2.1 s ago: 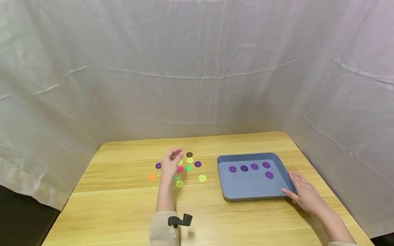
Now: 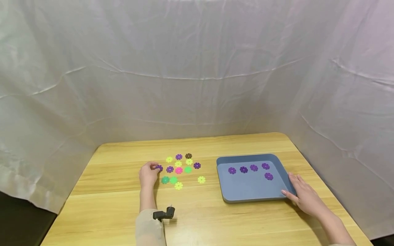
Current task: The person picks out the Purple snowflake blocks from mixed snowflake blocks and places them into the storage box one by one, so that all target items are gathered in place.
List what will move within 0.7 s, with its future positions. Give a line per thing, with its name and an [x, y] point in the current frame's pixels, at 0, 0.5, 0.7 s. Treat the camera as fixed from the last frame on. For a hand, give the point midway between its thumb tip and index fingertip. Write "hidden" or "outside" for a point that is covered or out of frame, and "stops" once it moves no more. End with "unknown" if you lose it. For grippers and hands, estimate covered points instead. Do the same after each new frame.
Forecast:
purple snowflake block: [159, 168] [170, 162] [180, 160]
left hand: [159, 166] [170, 161] [178, 158]

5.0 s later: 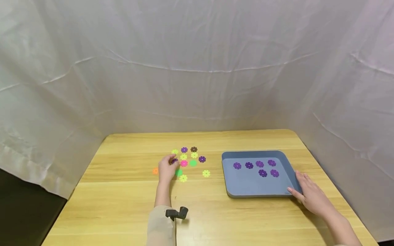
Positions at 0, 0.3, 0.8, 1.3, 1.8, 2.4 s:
purple snowflake block: [175, 161] [175, 161] [174, 162] [174, 161] [179, 153] [212, 152]
left hand: [178, 158] [178, 160] [178, 160] [175, 157] [179, 150] [211, 149]

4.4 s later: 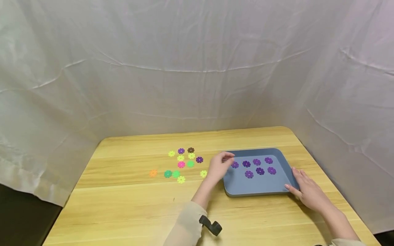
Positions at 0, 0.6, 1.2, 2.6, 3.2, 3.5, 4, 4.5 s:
purple snowflake block: [181, 151] [181, 151] [181, 151] [187, 152] [216, 160] [230, 165] [234, 169] [237, 173]

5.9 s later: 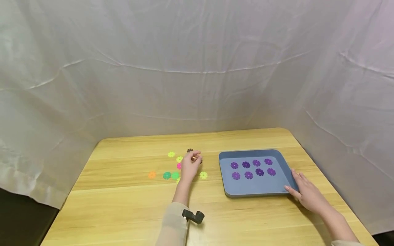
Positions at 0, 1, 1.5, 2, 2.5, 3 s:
purple snowflake block: [199, 160] [199, 161] [198, 161] [198, 154] [218, 156] [241, 169]

